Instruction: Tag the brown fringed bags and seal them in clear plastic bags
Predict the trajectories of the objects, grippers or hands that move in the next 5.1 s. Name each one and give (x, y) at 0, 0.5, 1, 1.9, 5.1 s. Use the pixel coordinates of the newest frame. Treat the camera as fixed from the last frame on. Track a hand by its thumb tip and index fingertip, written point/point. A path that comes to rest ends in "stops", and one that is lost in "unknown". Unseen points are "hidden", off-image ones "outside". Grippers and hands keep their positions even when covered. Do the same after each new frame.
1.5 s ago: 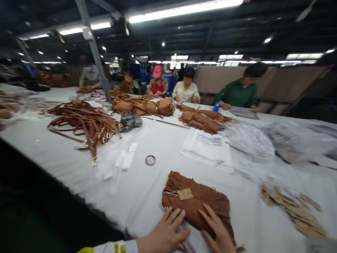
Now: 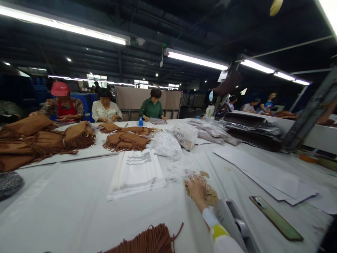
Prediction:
small clear plastic sleeve: (193, 176) (165, 201) outside outside hidden
large clear printed plastic bag: (136, 172) (136, 172) (136, 172) (136, 172) (139, 166)
right hand: (190, 181)/(192, 177) (168, 205)/(168, 207) outside (174, 238)/(173, 244) unknown

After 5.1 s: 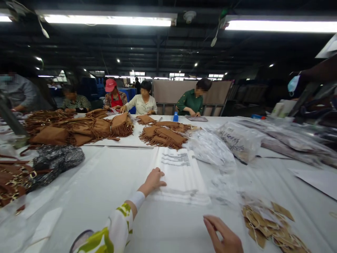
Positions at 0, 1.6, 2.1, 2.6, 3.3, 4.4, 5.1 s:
large clear printed plastic bag: (177, 174) (168, 195) (164, 213) (163, 229) outside outside outside
left hand: (166, 182)/(165, 176) (132, 193)/(130, 191) (119, 247)/(117, 250) outside outside outside outside

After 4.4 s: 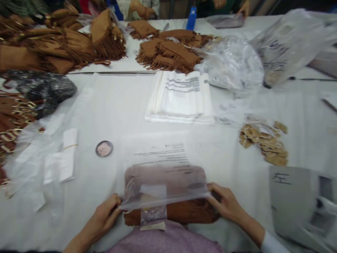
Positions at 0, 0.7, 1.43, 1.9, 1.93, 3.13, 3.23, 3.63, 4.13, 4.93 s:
brown fringed bag: (168, 195) (168, 195) (167, 218) (164, 219) (164, 215) (145, 219) outside (151, 212) outside (163, 238)
kraft paper hang tag: (151, 204) (151, 204) (141, 212) (143, 208) (143, 207) (138, 172) (134, 183) (142, 167) (144, 167) (147, 169)
small clear plastic sleeve: (153, 205) (153, 205) (151, 180) (152, 192) (152, 189) (148, 161) (147, 165) (149, 156) (150, 157) (151, 161)
large clear printed plastic bag: (163, 172) (162, 178) (166, 172) (166, 189) (166, 185) (159, 170) (159, 174) (161, 176) (161, 182) (164, 176)
left hand: (120, 208)/(120, 209) (122, 220)/(123, 202) (122, 199)/(123, 199) (127, 213)/(131, 209) (128, 204)/(132, 200) (154, 202)/(157, 203) (149, 208)/(151, 211) (125, 209)/(135, 202) (158, 199)/(161, 178) (207, 180)/(208, 164)
right hand: (206, 193)/(209, 196) (215, 222)/(217, 219) (209, 206)/(204, 206) unknown

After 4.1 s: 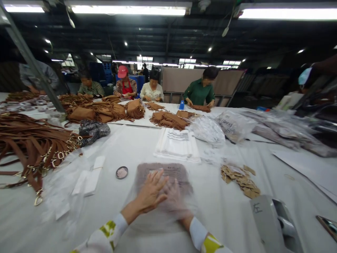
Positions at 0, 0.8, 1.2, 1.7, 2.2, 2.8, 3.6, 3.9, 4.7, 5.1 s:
brown fringed bag: (163, 184) (162, 181) (162, 181) (157, 199) stops
kraft paper hang tag: (154, 178) (155, 180) (152, 185) (149, 193) stops
small clear plastic sleeve: (156, 178) (157, 179) (157, 180) (151, 193) stops
large clear printed plastic bag: (163, 194) (165, 195) (165, 197) (161, 194) (162, 194) (161, 195) (160, 194) (162, 209) (160, 200) (159, 200)
left hand: (163, 197)/(166, 181) (195, 196)/(196, 188) (194, 202)/(197, 190) (155, 211)/(158, 208) (147, 221)/(155, 209) (127, 207)/(141, 201) (128, 200)/(134, 193) (117, 229)/(130, 223) (125, 200)/(127, 207) (125, 198)/(126, 200)
right hand: (160, 198)/(157, 187) (205, 219)/(198, 206) (208, 238)/(202, 227) (187, 219)/(177, 210) (176, 223)/(167, 211) (201, 216)/(192, 206) (197, 218)/(189, 204) (203, 233)/(191, 225) (194, 208)/(194, 217) (192, 206)/(194, 217)

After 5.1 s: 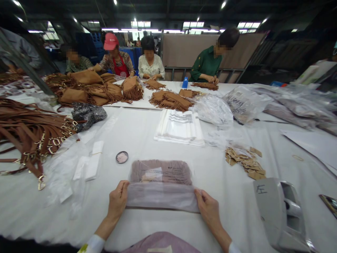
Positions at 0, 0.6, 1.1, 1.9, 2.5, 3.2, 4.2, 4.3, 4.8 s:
large clear printed plastic bag: (162, 185) (163, 186) (159, 191) (157, 191) (160, 189) (159, 186) (164, 186) (161, 188) (158, 189)
strip of clear tape: hidden hidden hidden outside (273, 245) (177, 185) hidden hidden hidden
left hand: (127, 183)/(129, 184) (139, 191)/(140, 182) (171, 213)/(176, 197) (170, 211)/(175, 198) (171, 213)/(176, 197) (171, 212)/(176, 196) (143, 202)/(146, 187) (140, 203)/(143, 189) (138, 203)/(142, 189)
right hand: (197, 190)/(198, 199) (195, 191)/(197, 198) (215, 197)/(214, 195) outside (272, 252)/(266, 252) (181, 189)/(182, 192) (196, 193)/(194, 193) (232, 201)/(229, 199) (321, 247)/(313, 249)

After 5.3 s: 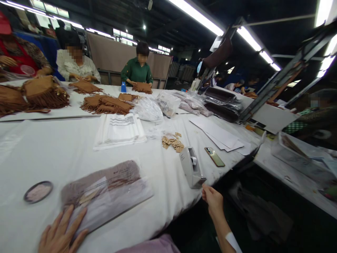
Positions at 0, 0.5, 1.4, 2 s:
large clear printed plastic bag: (105, 196) (111, 190) (100, 196) (97, 195)
strip of clear tape: (202, 184) (176, 184) (69, 203) (79, 187)
left hand: (80, 228)/(83, 209) (82, 222)/(84, 204) (79, 222)/(67, 204) (79, 221)/(68, 202)
right hand: (202, 184)/(202, 188) (175, 185)/(177, 187) (77, 205)/(81, 203) (79, 174)/(87, 169)

